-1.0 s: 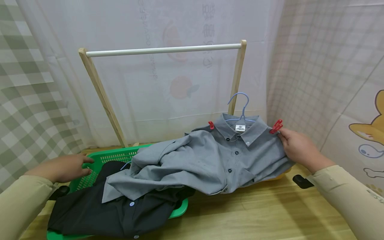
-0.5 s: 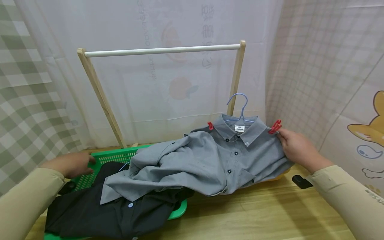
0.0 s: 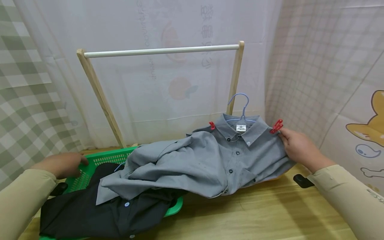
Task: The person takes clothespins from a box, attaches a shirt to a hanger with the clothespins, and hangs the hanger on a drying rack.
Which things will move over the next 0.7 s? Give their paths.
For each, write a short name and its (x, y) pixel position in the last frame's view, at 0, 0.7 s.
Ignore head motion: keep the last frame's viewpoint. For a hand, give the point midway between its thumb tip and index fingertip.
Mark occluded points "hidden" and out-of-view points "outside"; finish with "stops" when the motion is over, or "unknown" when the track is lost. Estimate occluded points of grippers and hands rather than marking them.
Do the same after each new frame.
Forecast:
black shirt on blue hanger: (107, 212) (97, 215)

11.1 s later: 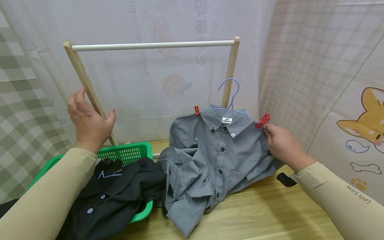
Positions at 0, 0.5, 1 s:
left hand: (101, 98) (105, 109) unknown

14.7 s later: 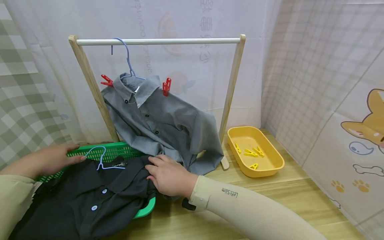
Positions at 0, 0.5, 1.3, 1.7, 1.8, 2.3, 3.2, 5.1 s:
black shirt on blue hanger: (98, 195) (98, 195) (98, 195) (94, 194) (94, 193) (94, 190) (101, 177) (143, 158)
left hand: (84, 152) (73, 181) (76, 186) (79, 177) (79, 175) (79, 169) (82, 148) (111, 122)

